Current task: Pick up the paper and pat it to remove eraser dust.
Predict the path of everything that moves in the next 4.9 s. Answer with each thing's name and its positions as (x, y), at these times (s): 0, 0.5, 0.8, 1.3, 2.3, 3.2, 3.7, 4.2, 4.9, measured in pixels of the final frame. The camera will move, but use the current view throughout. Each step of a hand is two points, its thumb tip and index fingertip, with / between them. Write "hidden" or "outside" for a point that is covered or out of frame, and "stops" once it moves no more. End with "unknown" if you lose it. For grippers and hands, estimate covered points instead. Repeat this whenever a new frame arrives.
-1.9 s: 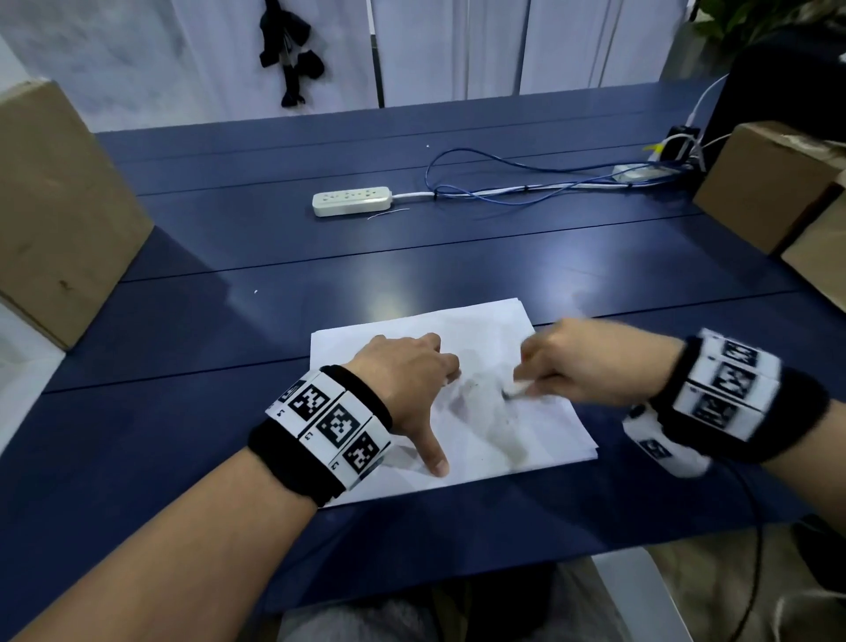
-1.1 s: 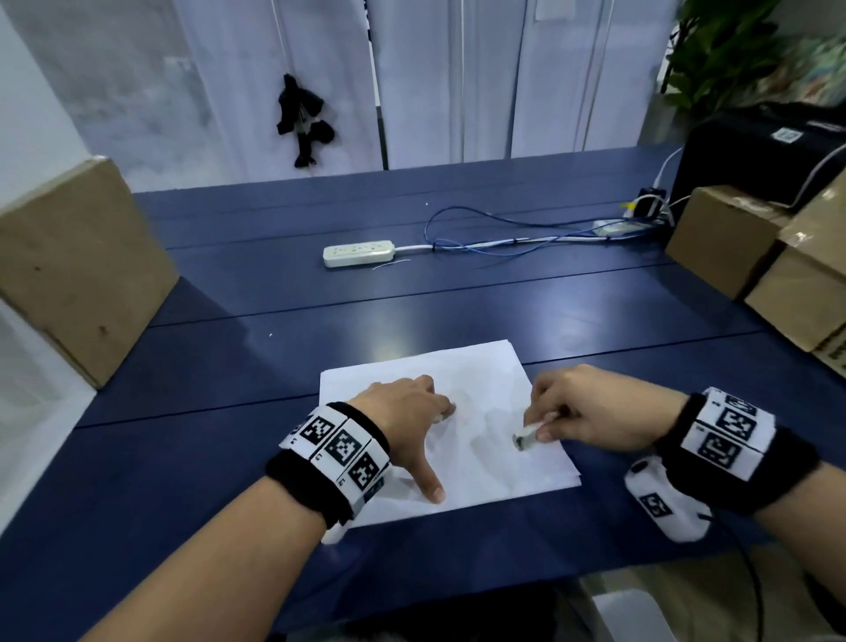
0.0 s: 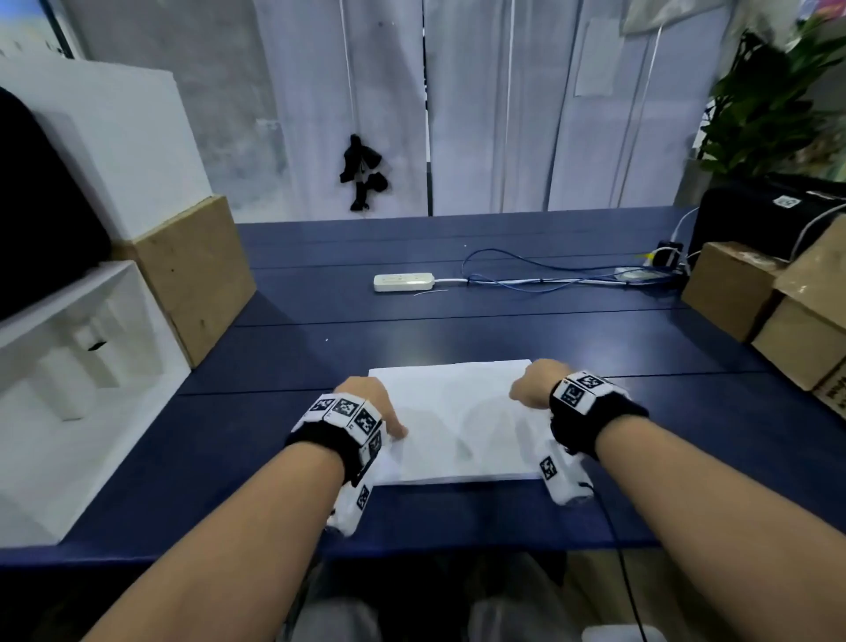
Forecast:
white paper sheets: (459, 418) (459, 415) (462, 419) (463, 400) outside outside outside outside outside
left hand: (408, 432)/(377, 420) (402, 430)/(379, 420) (400, 431)/(378, 420) (369, 399)/(375, 412) outside outside outside outside outside
right hand: (518, 386)/(527, 387) (513, 391)/(523, 393) (538, 397)/(537, 396) (556, 403)/(547, 406) outside outside outside outside (615, 621)/(600, 622)

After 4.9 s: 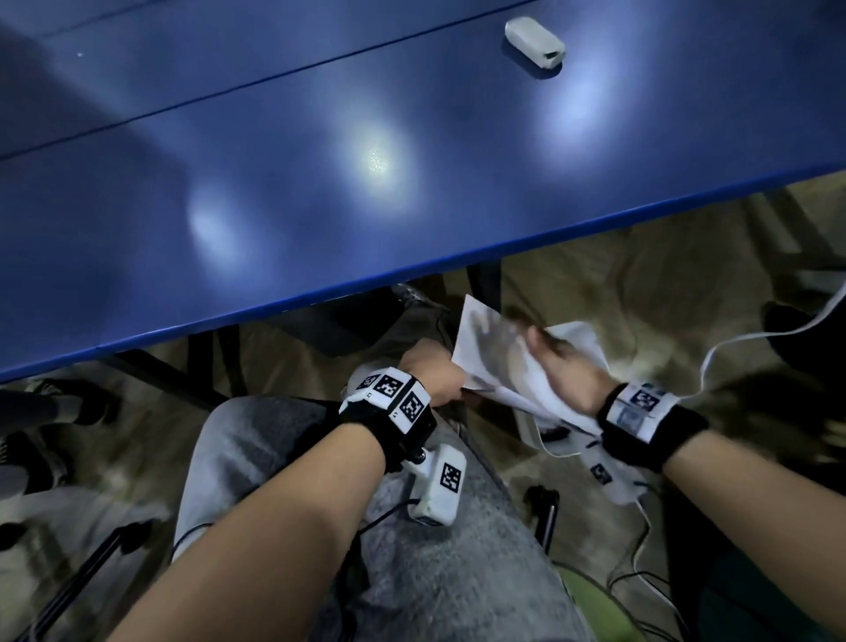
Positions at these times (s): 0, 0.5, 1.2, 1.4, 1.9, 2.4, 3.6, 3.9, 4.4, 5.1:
white paper sheets: (509, 364) (511, 358) (538, 357) (498, 367) (501, 375) (495, 379) (501, 373) (528, 361) (516, 367) (516, 356)
left hand: (460, 386)/(457, 382) (455, 381)/(458, 380) (453, 364)/(454, 363) (441, 382)/(441, 381) (445, 378)/(452, 385) (454, 375)/(459, 377) (452, 373)/(462, 378) (467, 367)/(468, 378) (449, 363)/(453, 373) (450, 353)/(456, 357)
right hand: (525, 330)/(517, 333) (532, 357)/(536, 343) (502, 400)/(474, 372) (536, 416)/(552, 421) (513, 379)/(520, 378) (493, 376)/(488, 353) (517, 370)/(526, 376) (507, 336)/(499, 312) (553, 347)/(559, 386) (579, 346)/(576, 368)

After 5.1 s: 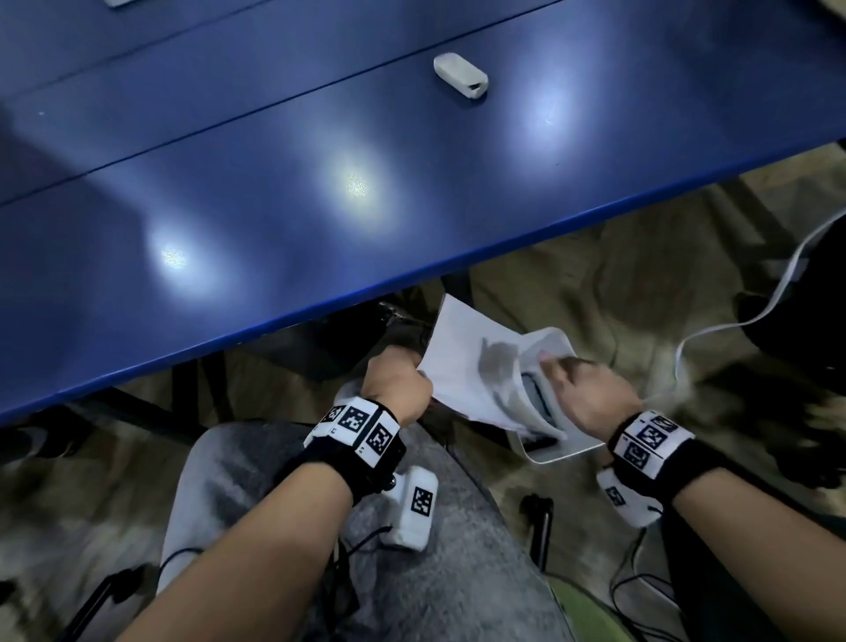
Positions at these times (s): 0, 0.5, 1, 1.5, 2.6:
white paper sheets: (481, 367) (474, 375) (479, 379) (432, 365) (254, 126)
left hand: (417, 369)/(424, 373) (412, 381)/(419, 379) (424, 383)/(436, 388) (332, 408)/(344, 405) (98, 148)/(110, 162)
right hand: (540, 352)/(544, 374) (532, 412)/(537, 421) (505, 401)/(506, 421) (524, 321)/(539, 359) (363, 34)/(389, 48)

